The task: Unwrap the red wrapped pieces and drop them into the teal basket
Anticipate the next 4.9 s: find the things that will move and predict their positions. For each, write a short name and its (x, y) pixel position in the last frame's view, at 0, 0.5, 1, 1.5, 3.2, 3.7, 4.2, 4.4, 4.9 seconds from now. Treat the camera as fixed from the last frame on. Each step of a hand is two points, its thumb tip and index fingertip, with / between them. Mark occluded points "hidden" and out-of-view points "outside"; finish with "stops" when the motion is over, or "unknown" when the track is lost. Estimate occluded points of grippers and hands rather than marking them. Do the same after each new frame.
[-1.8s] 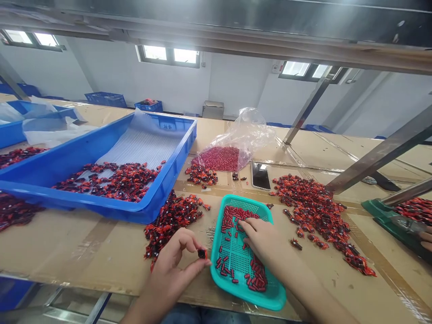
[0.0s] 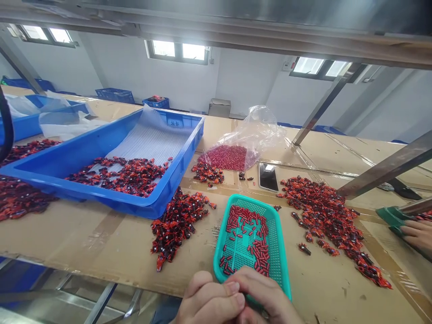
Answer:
teal plastic basket: (251, 249) (251, 249) (251, 249) (249, 249) (244, 241) stops
small red and black piece: hidden hidden hidden hidden hidden hidden (204, 228) (207, 245) (218, 266)
right hand: (238, 317)/(223, 299) (308, 230)/(309, 224) (262, 242)/(258, 246) (254, 235)/(252, 240) unknown

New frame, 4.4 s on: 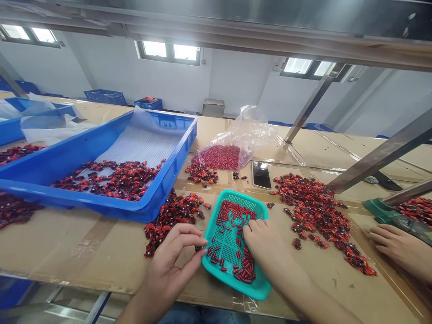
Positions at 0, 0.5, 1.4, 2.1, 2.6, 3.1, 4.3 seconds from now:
small red and black piece: (200, 248) (210, 267) (224, 274) (224, 282) (230, 296) (244, 285) hidden
left hand: (200, 247)/(206, 246) (211, 265)/(213, 266) (212, 271)/(225, 274) (217, 281)/(211, 308) unknown
right hand: (250, 230)/(247, 237) (246, 229)/(246, 233) (226, 283)/(236, 292) (220, 286)/(225, 282) (231, 311)/(213, 290) (244, 286)/(231, 288) (248, 240)/(241, 245)

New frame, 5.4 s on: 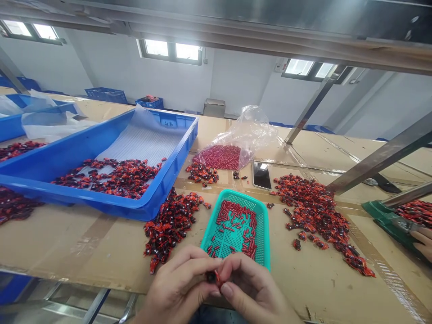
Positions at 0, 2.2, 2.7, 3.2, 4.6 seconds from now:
small red and black piece: (214, 277) (227, 308) (253, 257) hidden hidden
right hand: (226, 285)/(222, 285) (238, 317)/(218, 319) (251, 260)/(241, 256) (301, 229)/(305, 223) (240, 246)/(233, 251)

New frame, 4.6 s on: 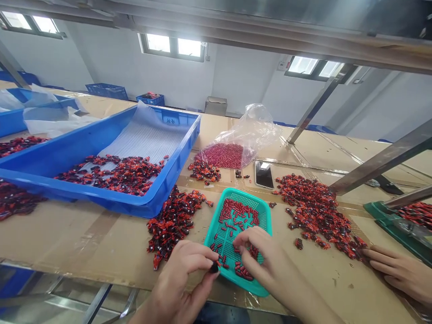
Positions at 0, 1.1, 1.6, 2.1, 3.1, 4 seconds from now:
small red and black piece: (214, 267) (218, 270) (233, 314) (251, 269) hidden hidden
small red and black piece: hidden hidden hidden hidden (195, 232) (221, 284)
left hand: (206, 266)/(213, 269) (205, 268)/(213, 275) (220, 307)/(228, 307) unknown
right hand: (243, 244)/(236, 249) (229, 276)/(235, 275) outside/(214, 297) (258, 280)/(241, 262) (250, 255)/(246, 259) (234, 289)/(236, 289)

